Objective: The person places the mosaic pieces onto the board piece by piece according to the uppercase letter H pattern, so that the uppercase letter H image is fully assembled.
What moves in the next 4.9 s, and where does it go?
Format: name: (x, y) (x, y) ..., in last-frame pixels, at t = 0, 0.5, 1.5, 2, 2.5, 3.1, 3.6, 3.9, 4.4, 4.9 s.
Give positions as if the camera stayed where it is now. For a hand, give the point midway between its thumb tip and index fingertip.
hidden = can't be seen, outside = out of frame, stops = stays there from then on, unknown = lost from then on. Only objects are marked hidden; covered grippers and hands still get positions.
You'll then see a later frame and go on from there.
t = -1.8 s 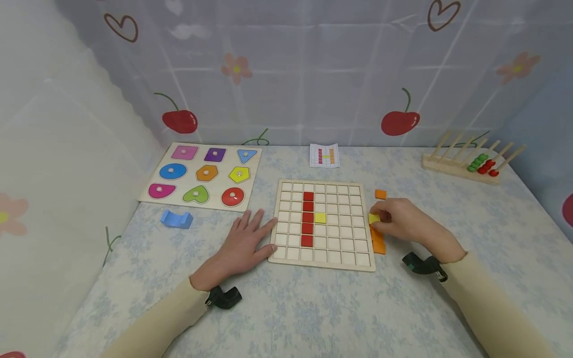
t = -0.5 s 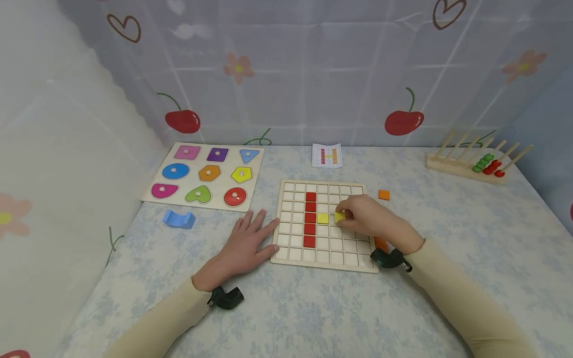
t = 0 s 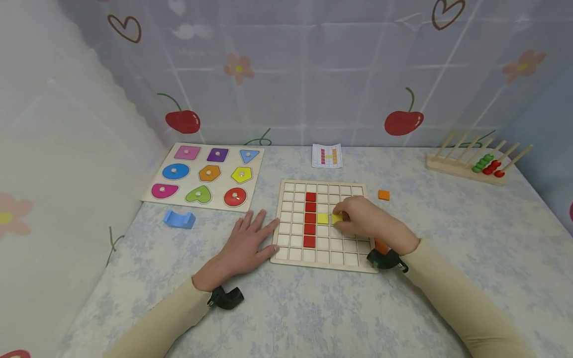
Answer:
right hand: (337, 223) (335, 223) (335, 222) (335, 222) (336, 222) (336, 222) (336, 220) (338, 219) (354, 205) (378, 194)

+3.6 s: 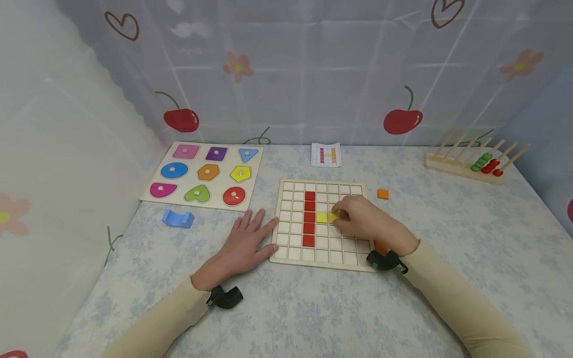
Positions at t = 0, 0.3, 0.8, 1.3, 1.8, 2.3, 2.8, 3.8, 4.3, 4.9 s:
orange square mosaic tile: (383, 194) (383, 194) (383, 194) (383, 194) (383, 192) (383, 193) (383, 193) (382, 193) (372, 190) (361, 192)
right hand: (335, 219) (337, 218) (353, 204) (377, 193) (383, 193) (382, 195) (383, 195) (382, 195) (372, 192) (360, 194)

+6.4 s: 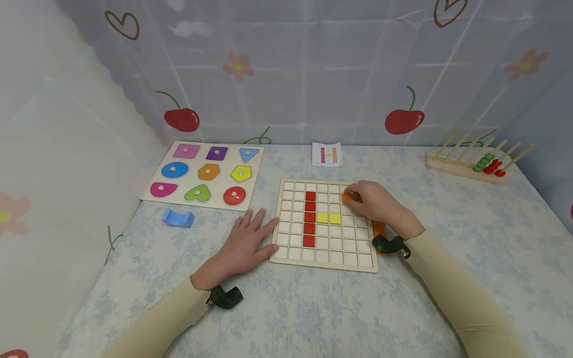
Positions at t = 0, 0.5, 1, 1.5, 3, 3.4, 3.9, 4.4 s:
right hand: (347, 199) (347, 198) (347, 199) (347, 198) (350, 197) (350, 198) (352, 197) (372, 202)

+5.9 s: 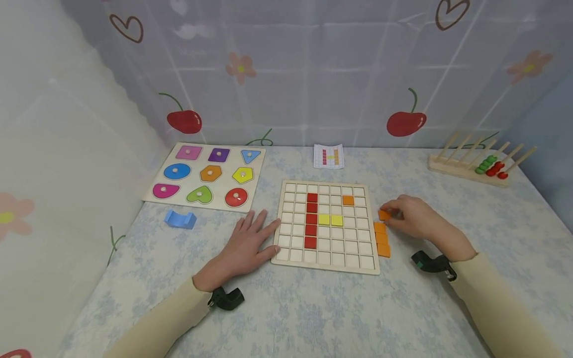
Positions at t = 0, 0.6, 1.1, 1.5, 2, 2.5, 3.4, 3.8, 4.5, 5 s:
orange square mosaic tile: (385, 215) (384, 214) (385, 213) (385, 212) (385, 211) (383, 210) (358, 205) (353, 207) (350, 209) (348, 209)
right hand: (385, 218) (385, 217) (385, 216) (385, 215) (385, 215) (383, 213) (359, 207) (353, 208) (350, 210) (349, 210)

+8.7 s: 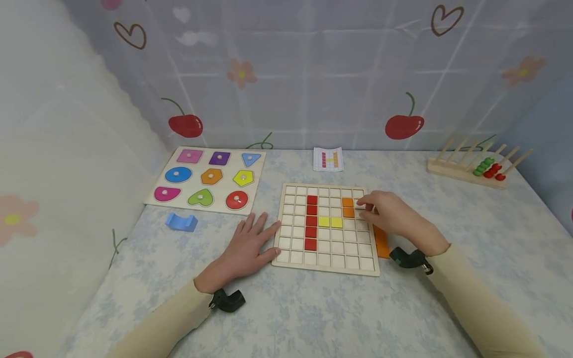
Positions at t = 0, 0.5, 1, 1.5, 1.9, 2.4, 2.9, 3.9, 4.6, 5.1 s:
right hand: (362, 211) (383, 218) (385, 222) (384, 224) (384, 226) (380, 229) stops

